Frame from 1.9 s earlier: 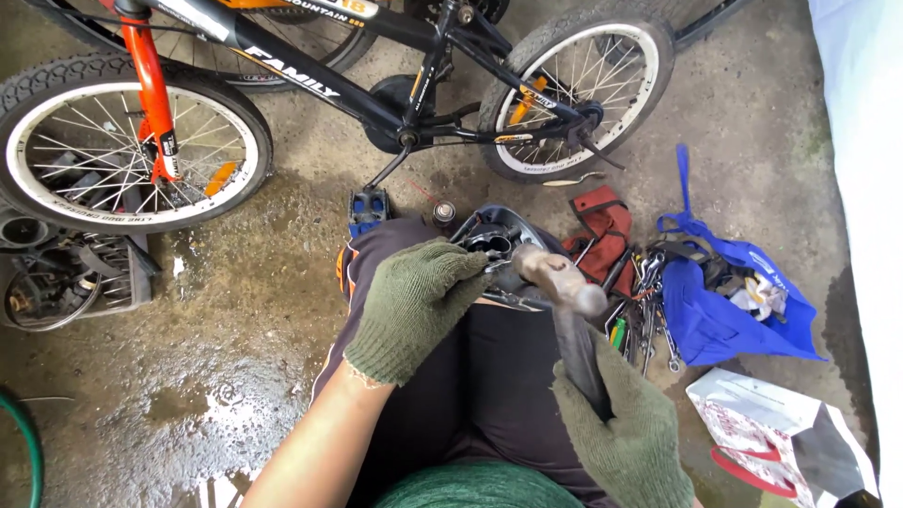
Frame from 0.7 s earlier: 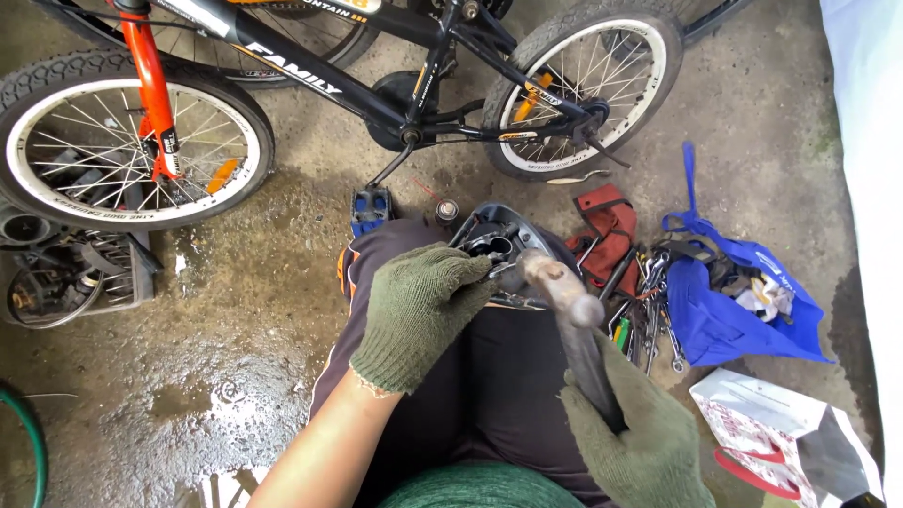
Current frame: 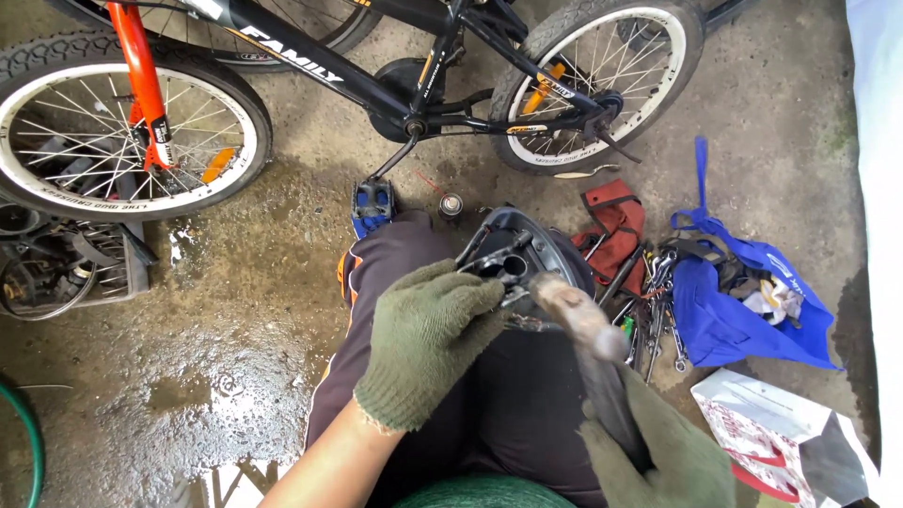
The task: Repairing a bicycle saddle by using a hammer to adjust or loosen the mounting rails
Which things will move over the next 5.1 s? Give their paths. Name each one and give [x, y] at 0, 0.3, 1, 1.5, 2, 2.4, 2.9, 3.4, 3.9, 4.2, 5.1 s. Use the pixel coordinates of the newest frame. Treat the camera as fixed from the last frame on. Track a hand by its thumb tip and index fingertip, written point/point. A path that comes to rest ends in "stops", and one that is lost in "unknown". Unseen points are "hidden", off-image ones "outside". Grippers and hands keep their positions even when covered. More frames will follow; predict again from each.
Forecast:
ball-peen hammer with dark handle: [600, 370] [610, 364] [600, 369] [572, 357] [614, 336] [575, 218] [542, 234] [562, 254] [549, 253] [533, 253] [503, 256]
black bicycle saddle with metal rails and clamp: [518, 270] [515, 265] [507, 263] [511, 265] [512, 266] [514, 267] [504, 267] [508, 267] [504, 268] [497, 273] [499, 292]
right hand: [591, 443]/[617, 373] [603, 446]/[625, 372] [589, 430]/[617, 364] [580, 424]/[603, 356] [596, 399]/[633, 342] [546, 254]/[582, 218] [524, 274]/[552, 229] [514, 309]/[560, 250] [521, 283]/[548, 242] [513, 279]/[547, 240] [503, 293]/[513, 244]

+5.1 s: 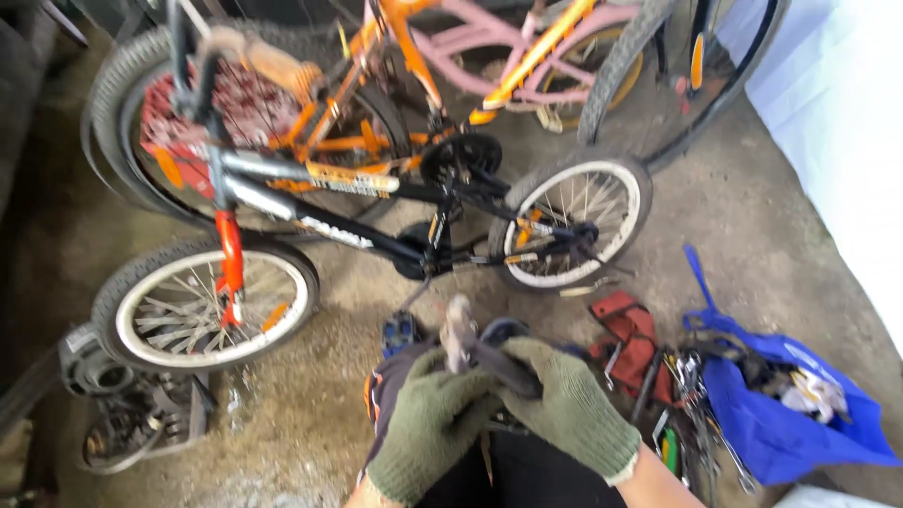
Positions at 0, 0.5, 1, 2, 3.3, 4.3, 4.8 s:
ball-peen hammer with dark handle: [501, 365] [514, 364] [514, 365] [546, 355] [488, 342] stops
black bicycle saddle with metal rails and clamp: [499, 398] [504, 384] [502, 382] [511, 373] [505, 381] stops
right hand: [505, 399]/[507, 355] [519, 409]/[524, 353] [522, 408]/[526, 356] [537, 383]/[549, 342] [502, 357]/[490, 333] [493, 360]/[485, 325] [498, 370]/[495, 327]

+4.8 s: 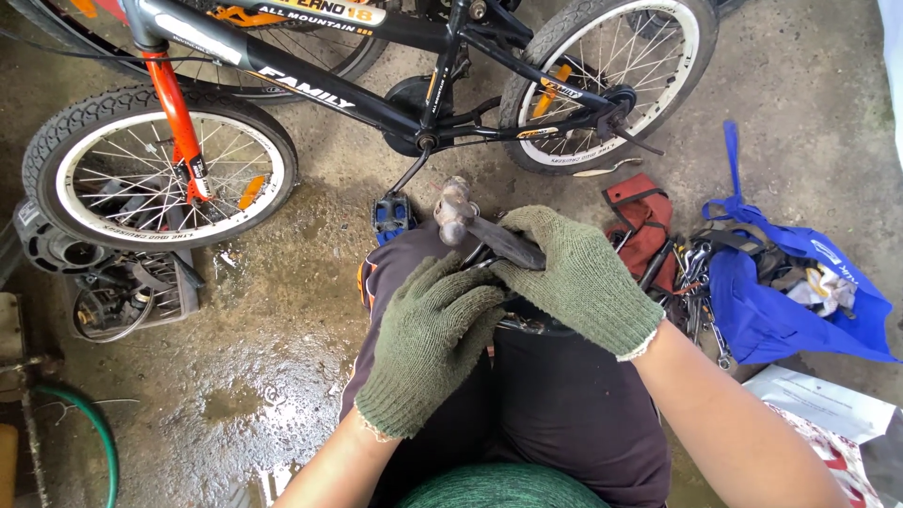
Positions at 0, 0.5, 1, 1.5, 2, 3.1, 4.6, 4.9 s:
ball-peen hammer with dark handle: [502, 243] [598, 230] [562, 231] [541, 235] [512, 250] [532, 262] [502, 278] [506, 280]
black bicycle saddle with metal rails and clamp: [511, 294] [522, 278] [522, 281] [517, 282] [507, 285] [509, 290] [505, 306] [505, 308]
left hand: [500, 321]/[503, 294] [498, 323]/[498, 298] [499, 329]/[498, 304] [499, 327]/[499, 304] [502, 322]/[496, 301] [500, 326]/[492, 302] stops
right hand: [505, 275]/[504, 224] [551, 267]/[582, 247] [552, 271]/[573, 244] [551, 285]/[550, 231] [540, 284]/[519, 239] [542, 314]/[523, 232] [521, 309]/[498, 259] [524, 313]/[501, 260]

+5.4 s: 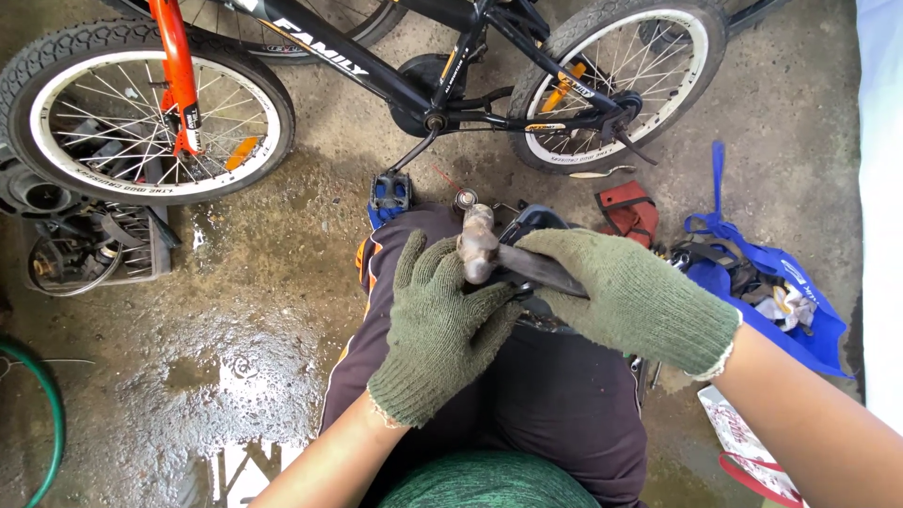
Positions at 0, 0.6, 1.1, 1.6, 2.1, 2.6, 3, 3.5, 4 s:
left hand: [516, 314]/[514, 288] [517, 314]/[508, 295] [516, 317]/[510, 296] [521, 316]/[513, 285] [520, 317]/[515, 289] [513, 308]/[502, 280] [499, 274]/[500, 254] [486, 270]/[494, 260] [489, 279]/[492, 230]
right hand: [552, 304]/[523, 253] [547, 304]/[518, 255] [554, 306]/[520, 261] [558, 308]/[523, 262] [559, 310]/[527, 260] [550, 304]/[523, 257] [545, 297]/[541, 238] [540, 295]/[533, 234] [541, 295]/[523, 233]

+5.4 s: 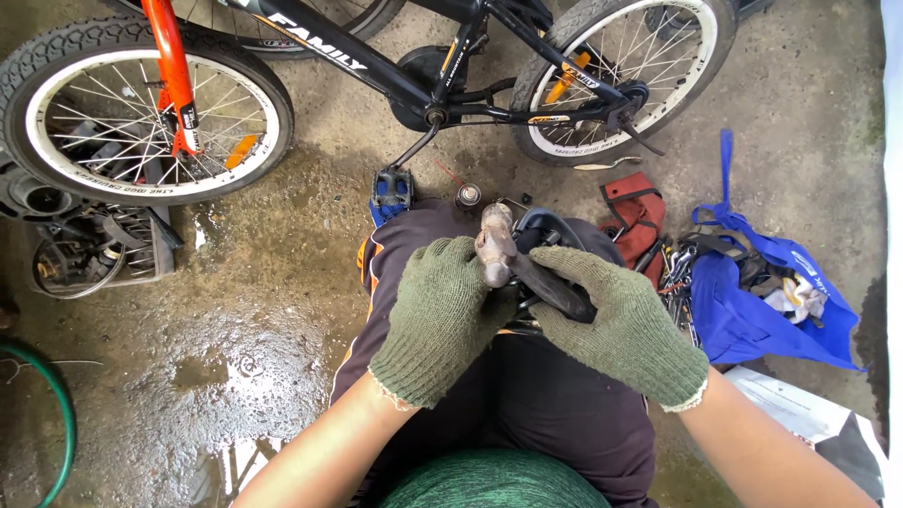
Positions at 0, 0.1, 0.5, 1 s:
ball-peen hammer with dark handle: [545, 284] [546, 283] [611, 274] [568, 252]
left hand: [524, 296]/[498, 261] [521, 294]/[496, 261] [520, 312]/[511, 275] [510, 312]/[507, 285]
right hand: [539, 318]/[537, 251] [545, 320]/[542, 253] [567, 298]/[575, 212] [541, 278]/[556, 225]

